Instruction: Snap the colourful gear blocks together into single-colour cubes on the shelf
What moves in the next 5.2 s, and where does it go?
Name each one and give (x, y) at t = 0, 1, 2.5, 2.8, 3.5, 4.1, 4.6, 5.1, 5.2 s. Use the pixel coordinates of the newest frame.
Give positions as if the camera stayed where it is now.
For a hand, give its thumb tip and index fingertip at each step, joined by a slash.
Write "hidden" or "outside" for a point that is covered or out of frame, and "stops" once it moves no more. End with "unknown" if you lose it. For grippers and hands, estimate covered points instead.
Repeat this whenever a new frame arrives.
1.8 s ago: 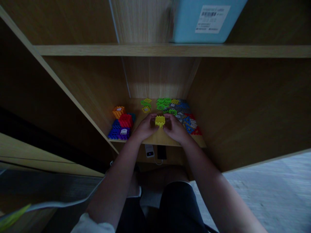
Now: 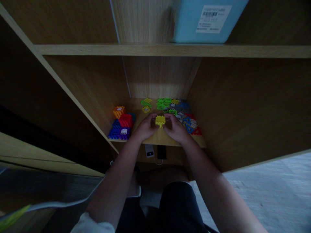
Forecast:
yellow gear tile with white window: (146, 109) (146, 109) hidden hidden (156, 108) (161, 110) (163, 112) (164, 115) (163, 115)
left hand: (158, 126)/(158, 115) (156, 126)/(158, 115) (147, 117)/(147, 114) (148, 117)/(149, 115) (148, 113)/(154, 109) (157, 114)/(160, 111) (158, 115)/(161, 114) (161, 117)/(161, 116) (161, 117)/(161, 116)
right hand: (164, 125)/(163, 116) (164, 127)/(163, 115) (174, 121)/(171, 115) (173, 122)/(171, 115) (168, 121)/(167, 115) (167, 121)/(164, 112) (167, 120)/(165, 115) stops

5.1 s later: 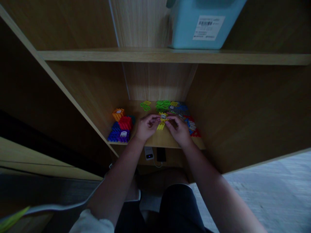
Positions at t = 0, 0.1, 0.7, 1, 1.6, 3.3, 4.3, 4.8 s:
plain yellow gear tile: (174, 104) (174, 104) (174, 104) (174, 104) (174, 104) hidden (159, 115) (160, 116)
left hand: (160, 120)/(160, 118) (160, 120)/(160, 118) (151, 115)/(154, 115) (150, 115)/(153, 116) (150, 116)/(154, 117) (150, 116)/(153, 117) (156, 118)/(157, 111) (155, 119)/(156, 115)

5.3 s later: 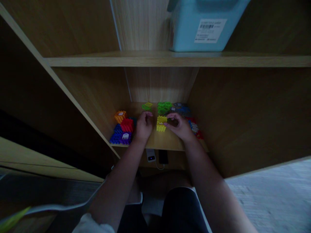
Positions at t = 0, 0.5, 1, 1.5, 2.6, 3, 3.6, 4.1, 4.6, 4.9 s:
plain yellow gear tile: (149, 104) (149, 104) (149, 104) (149, 104) hidden hidden (152, 96) (162, 98) (159, 113) (161, 114)
right hand: (164, 124)/(167, 117) (163, 125)/(166, 120) (164, 126)/(166, 120) (165, 125)/(166, 119) (185, 112)/(178, 116) (184, 112)/(177, 117) (184, 113)/(177, 117) (180, 113)/(176, 115) (171, 117)/(170, 116) (166, 119)/(165, 117)

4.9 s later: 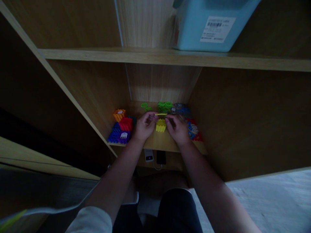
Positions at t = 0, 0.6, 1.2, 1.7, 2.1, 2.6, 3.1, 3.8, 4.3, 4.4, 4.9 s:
plain yellow gear tile: (161, 115) (165, 119) (163, 119) (163, 119) (162, 117) (162, 118) (160, 121) stops
left hand: (157, 117)/(157, 115) (163, 123)/(164, 125) (162, 121)/(160, 118) (162, 121)/(160, 119) (158, 121)/(158, 116) (151, 117)/(153, 115) stops
right hand: (166, 120)/(165, 117) (163, 124)/(161, 118) (168, 121)/(163, 118) (168, 120)/(165, 119) (165, 121)/(164, 118) (166, 121)/(165, 119) (163, 124)/(163, 122) (162, 126)/(163, 123) (162, 127)/(163, 121) stops

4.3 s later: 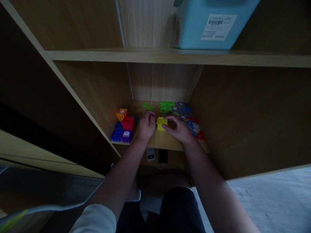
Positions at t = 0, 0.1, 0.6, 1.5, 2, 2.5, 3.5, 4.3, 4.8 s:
right hand: (163, 126)/(164, 120) (163, 126)/(165, 120) (165, 126)/(166, 119) (165, 125)/(166, 119) (171, 119)/(169, 116) (174, 116)/(172, 121) stops

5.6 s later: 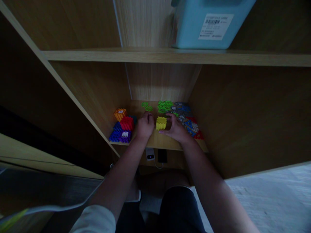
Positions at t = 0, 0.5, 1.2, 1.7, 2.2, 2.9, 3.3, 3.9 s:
yellow gear-block cube: (161, 124) (161, 124) (162, 124) (161, 124) (160, 124) (159, 124) (159, 123) (153, 122)
left hand: (150, 116)/(153, 117) (151, 116)/(154, 116) (151, 116)/(154, 117) (150, 115)/(153, 117) (166, 197)/(170, 198) (144, 193)/(143, 198) (144, 191)/(140, 195) (148, 200)/(148, 189)
right hand: (159, 132)/(165, 115) (160, 131)/(164, 116) (160, 131)/(164, 116) (160, 131)/(163, 116) (160, 132)/(163, 116) (160, 132)/(164, 117) (161, 131)/(166, 117) (154, 129)/(158, 116)

